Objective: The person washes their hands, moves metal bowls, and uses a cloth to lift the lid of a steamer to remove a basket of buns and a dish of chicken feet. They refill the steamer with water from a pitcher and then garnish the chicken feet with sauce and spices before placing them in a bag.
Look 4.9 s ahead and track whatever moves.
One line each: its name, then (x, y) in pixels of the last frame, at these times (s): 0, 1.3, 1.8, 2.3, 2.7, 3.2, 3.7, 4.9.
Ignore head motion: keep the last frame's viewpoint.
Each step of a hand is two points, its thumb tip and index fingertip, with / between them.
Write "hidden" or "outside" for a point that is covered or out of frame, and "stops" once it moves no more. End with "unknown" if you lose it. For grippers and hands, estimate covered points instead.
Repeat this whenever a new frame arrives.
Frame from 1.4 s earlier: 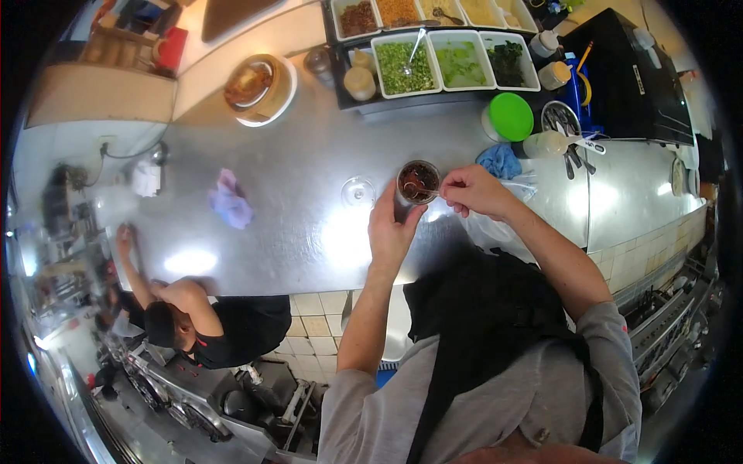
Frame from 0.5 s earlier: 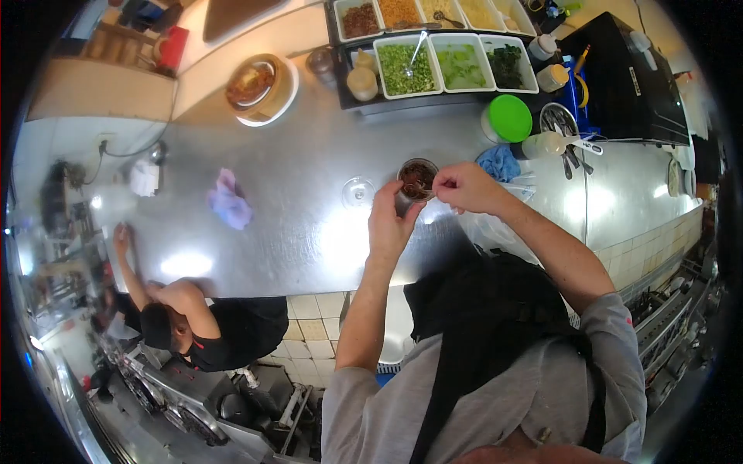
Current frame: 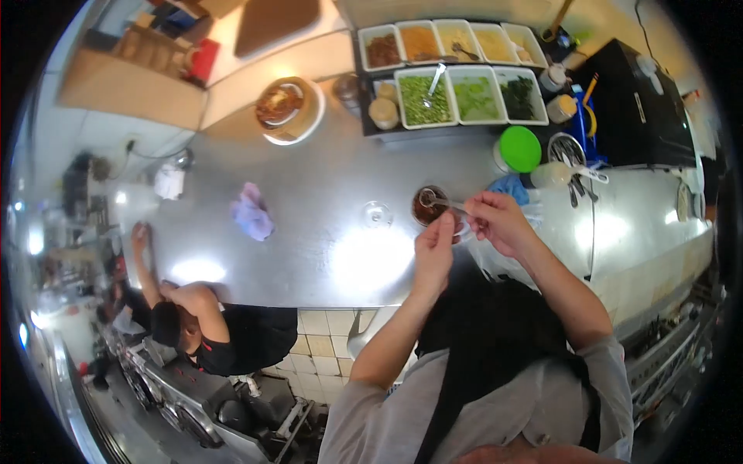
small clear spoon: (442, 202) (271, 110) (422, 208) (425, 208) stops
spice shaker with yellow cap: (562, 108) (562, 108) (562, 108) (562, 108) (577, 97) (264, 91) (251, 117) (578, 92)
left hand: (446, 218)/(456, 215) (266, 119)/(261, 130) (418, 215)/(414, 209) (564, 127)/(556, 95) (589, 111)/(578, 87) (284, 100)/(259, 86) (254, 129)/(247, 116) (593, 110)/(590, 80)
right hand: (469, 205)/(467, 209) (526, 224)/(520, 223) (536, 239)/(528, 237) (560, 265)/(553, 261) (573, 275)/(566, 273) (584, 268)/(578, 266) (571, 269)/(566, 266) (583, 294)/(578, 292)

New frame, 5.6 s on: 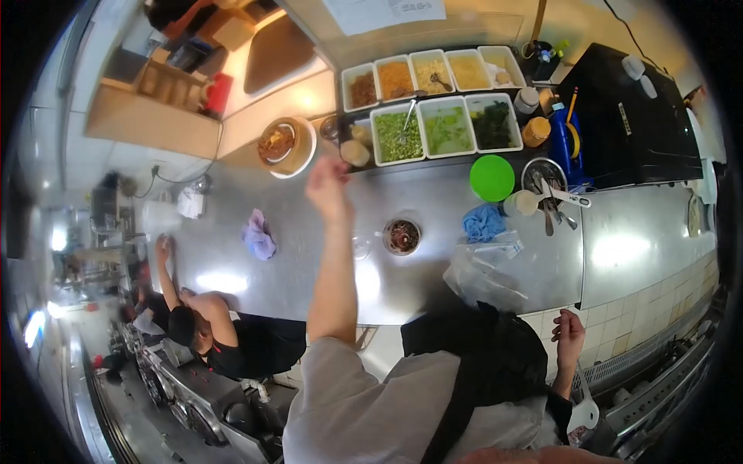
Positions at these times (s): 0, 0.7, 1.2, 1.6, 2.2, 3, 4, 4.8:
small glass jar of chili sauce: (402, 235) (402, 235) (402, 235) (402, 235) (396, 210) (399, 204) stops
clear jar lid: (360, 246) (360, 246) (360, 246) (360, 246) (361, 250) (364, 256) (357, 244) (402, 201)
white plate with bamboo steamer of chicken feet: (286, 146) (282, 130) stops
left hand: (334, 157)/(342, 158) (287, 154)/(287, 153) (364, 255)/(356, 234) (349, 248)/(345, 241) (409, 238)/(366, 200) (361, 266)/(363, 252) (360, 257)/(356, 237) (394, 203)/(402, 185)
right hand: (565, 315)/(561, 312) (543, 307)/(540, 305) (537, 306)/(534, 302) (539, 309)/(536, 304) (536, 312)/(533, 307) (533, 311)/(530, 306) (530, 311)/(527, 306) (529, 316)/(526, 312)

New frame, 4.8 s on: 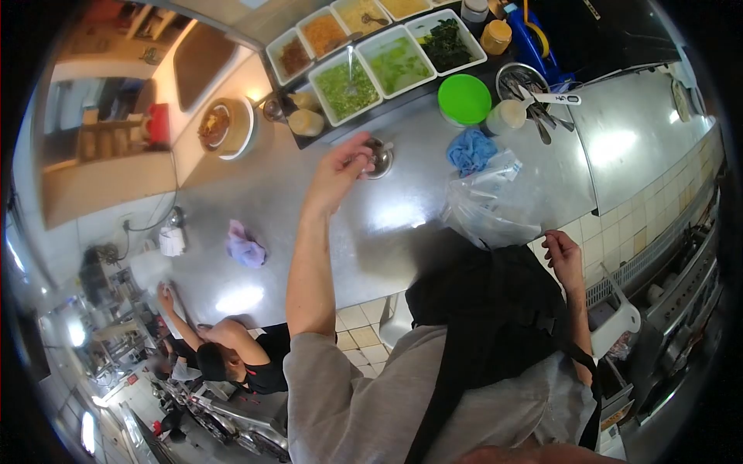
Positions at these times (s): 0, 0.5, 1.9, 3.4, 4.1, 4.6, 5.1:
clear jar lid: (373, 154) (373, 154) (369, 166) (358, 222) (352, 194) (371, 184) (374, 173)
left hand: (365, 159)/(366, 137) (367, 152)/(367, 139) (372, 175)/(370, 169) (377, 226)/(352, 199) (364, 199)/(333, 175) (381, 195)/(349, 167) (382, 181)/(348, 156)
right hand: (550, 238)/(545, 234) (550, 235)/(545, 232) (551, 222)/(547, 217) (376, 157)/(376, 144) (410, 181)/(406, 170) (392, 168)/(388, 161) (407, 185)/(407, 179)

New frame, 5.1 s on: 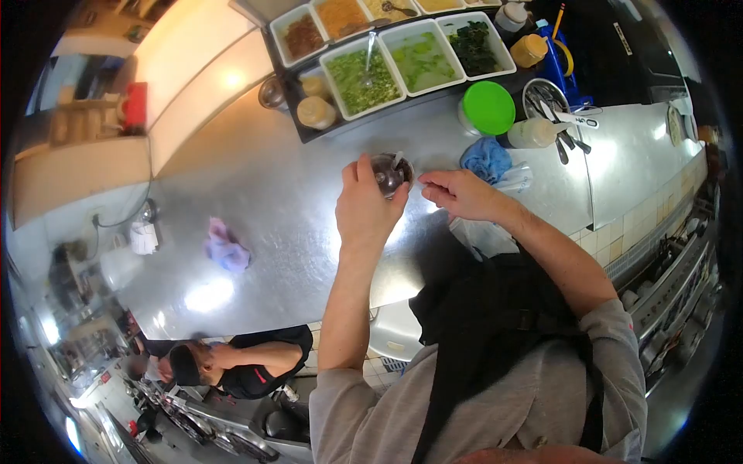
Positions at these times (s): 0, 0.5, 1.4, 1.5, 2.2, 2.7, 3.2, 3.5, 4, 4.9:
small glass jar of chili sauce: (394, 175) (397, 175) (379, 185) (342, 187) (275, 139) (275, 139) hidden hidden hidden hidden
small clear spoon: (397, 160) (397, 160) (383, 167) hidden hidden hidden hidden hidden hidden hidden
clear jar lid: (387, 176) (392, 174) (377, 181) (340, 182) hidden hidden hidden hidden hidden hidden
clear plastic bag: (485, 233) (485, 233) (485, 233) (485, 233) (485, 233) (577, 231) (635, 278) (657, 271) (689, 226) (696, 254)
left hand: (401, 188)/(364, 157) (417, 187)/(365, 159) (393, 196)/(353, 164) (358, 193)/(319, 170) (482, 228)/(458, 193) (606, 236)/(616, 222) (650, 287)/(651, 282) (680, 290)/(682, 281) (706, 237)/(706, 235) (706, 233)/(704, 225)
right hand: (428, 195)/(424, 187) (426, 193)/(417, 171) (439, 198)/(421, 177) (456, 197)/(439, 176) (559, 259)/(562, 240) (632, 292)/(625, 267) (663, 305)/(664, 294) (680, 287)/(681, 278) (696, 275)/(695, 273) (709, 273)/(710, 270)

